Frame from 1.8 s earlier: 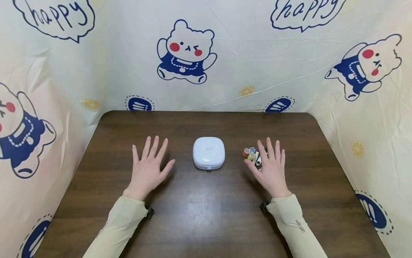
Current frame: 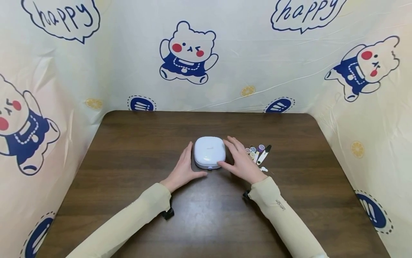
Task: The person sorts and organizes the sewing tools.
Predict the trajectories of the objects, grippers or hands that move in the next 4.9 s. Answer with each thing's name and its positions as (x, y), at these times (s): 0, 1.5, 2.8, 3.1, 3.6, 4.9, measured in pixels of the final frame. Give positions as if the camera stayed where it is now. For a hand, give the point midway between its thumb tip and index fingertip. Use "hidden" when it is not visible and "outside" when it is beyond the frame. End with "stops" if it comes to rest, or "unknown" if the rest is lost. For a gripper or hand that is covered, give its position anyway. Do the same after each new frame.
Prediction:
right hand: (215, 152) (208, 151) (206, 150) (207, 148) (209, 146) (220, 131)

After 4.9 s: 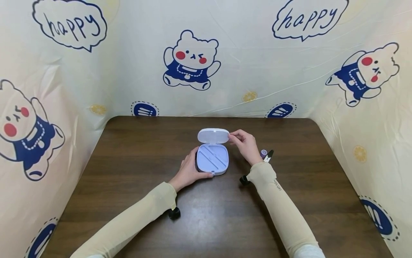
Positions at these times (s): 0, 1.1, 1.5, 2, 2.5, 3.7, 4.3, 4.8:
right hand: (223, 136) (222, 133) (222, 133) (221, 139) (215, 154) (208, 161) stops

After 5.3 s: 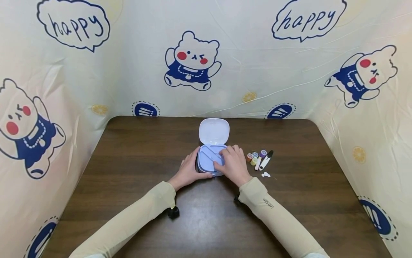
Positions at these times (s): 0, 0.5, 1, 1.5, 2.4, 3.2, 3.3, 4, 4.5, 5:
periwinkle inner tray: (214, 158) (217, 158) (224, 156) (232, 155) (255, 154) (272, 153) (274, 153) (284, 153) (291, 156) (295, 158)
right hand: (211, 159) (215, 158) (222, 157) (230, 157) (253, 156) (270, 156) (272, 156) (282, 157) (289, 159) (293, 161)

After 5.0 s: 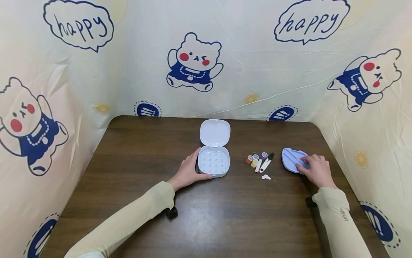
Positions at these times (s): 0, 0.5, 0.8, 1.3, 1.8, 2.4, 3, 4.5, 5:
right hand: (294, 163) (294, 165) (294, 165) (294, 162) (284, 160) (273, 158) (265, 157) (260, 156) (259, 155)

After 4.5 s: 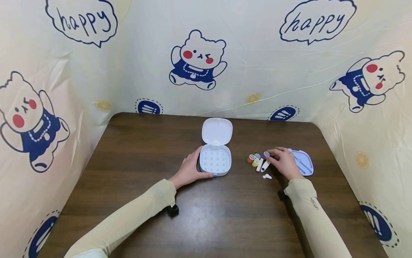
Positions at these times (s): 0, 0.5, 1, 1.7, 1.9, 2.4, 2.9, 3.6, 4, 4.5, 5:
purple thread spool: (266, 155) (265, 154) (262, 153) (251, 150) (245, 149) (237, 149) (229, 150) (224, 152) stops
right hand: (261, 155) (261, 154) (258, 152) (246, 150) (241, 149) (232, 149) (224, 150) (218, 151) stops

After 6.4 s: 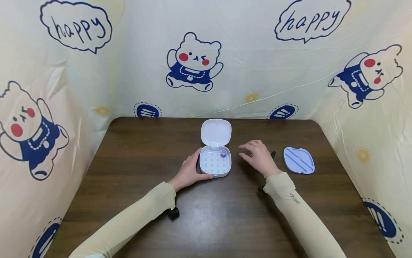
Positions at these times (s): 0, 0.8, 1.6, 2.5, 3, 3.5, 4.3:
blue thread spool: (257, 156) (257, 156) (257, 157) (259, 156) (260, 155) (258, 154) (247, 154)
right hand: (234, 151) (252, 152) (253, 156) (254, 156) (255, 155) (254, 154) (243, 154)

